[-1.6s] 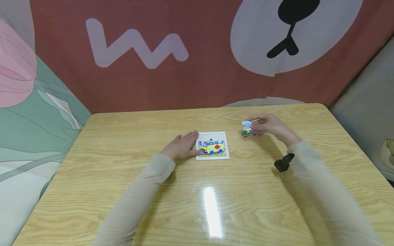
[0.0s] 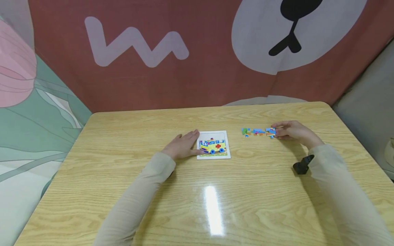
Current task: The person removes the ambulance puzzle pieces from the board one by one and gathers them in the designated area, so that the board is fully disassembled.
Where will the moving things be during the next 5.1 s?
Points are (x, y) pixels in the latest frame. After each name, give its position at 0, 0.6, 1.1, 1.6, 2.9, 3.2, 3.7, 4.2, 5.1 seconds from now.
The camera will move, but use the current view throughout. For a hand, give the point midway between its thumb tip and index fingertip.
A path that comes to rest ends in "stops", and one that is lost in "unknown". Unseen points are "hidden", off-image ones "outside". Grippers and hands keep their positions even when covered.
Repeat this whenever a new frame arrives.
right hand: (274, 130) (275, 131) (275, 131) (278, 129) (216, 139) (210, 142) (207, 145) stops

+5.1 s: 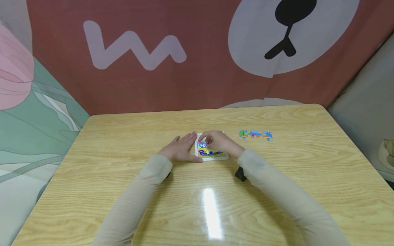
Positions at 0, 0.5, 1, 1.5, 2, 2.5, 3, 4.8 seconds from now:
ambulance windshield puzzle piece: (203, 145) (206, 141) (225, 137) (236, 144) (244, 143) (246, 143) stops
right hand: (205, 145) (210, 141) (229, 136) (242, 141) (249, 141) (250, 140) (251, 140) (212, 146)

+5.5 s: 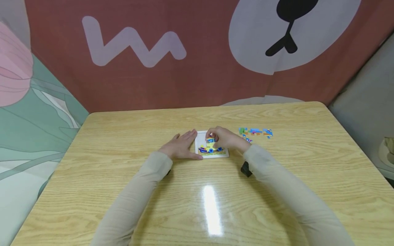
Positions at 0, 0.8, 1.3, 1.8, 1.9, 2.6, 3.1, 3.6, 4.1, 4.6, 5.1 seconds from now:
ambulance siren and window puzzle piece: (211, 142) (210, 142) (216, 137) (229, 134) (232, 134) (252, 136) (258, 138) (259, 140) stops
right hand: (212, 143) (211, 140) (217, 134) (232, 129) (235, 129) (256, 131) (262, 134) (262, 136) stops

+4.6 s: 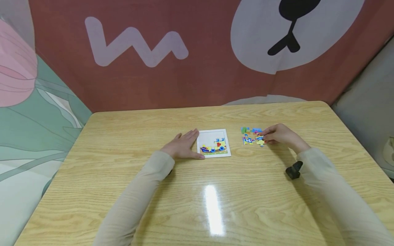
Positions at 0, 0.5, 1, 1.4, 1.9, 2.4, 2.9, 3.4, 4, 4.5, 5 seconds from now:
right hand: (264, 137) (263, 137) (256, 130) (237, 134) (223, 140) (220, 144) (220, 145) (221, 144) stops

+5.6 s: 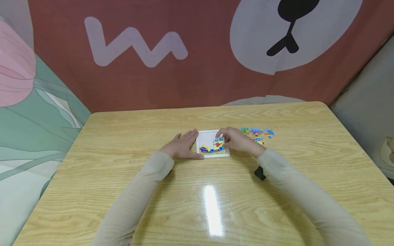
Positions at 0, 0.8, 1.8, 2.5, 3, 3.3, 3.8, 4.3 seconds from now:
red cross puzzle piece: (219, 142) (219, 141) (252, 131) (268, 135) (271, 137) (271, 139) stops
right hand: (221, 143) (222, 139) (257, 127) (272, 131) (276, 134) (276, 135) stops

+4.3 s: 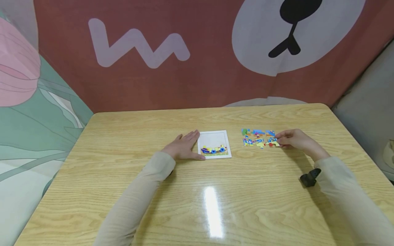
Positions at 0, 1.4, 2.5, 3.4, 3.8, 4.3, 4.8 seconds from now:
right hand: (278, 139) (256, 120) (212, 144) (207, 152) (208, 153) (208, 152) (206, 148)

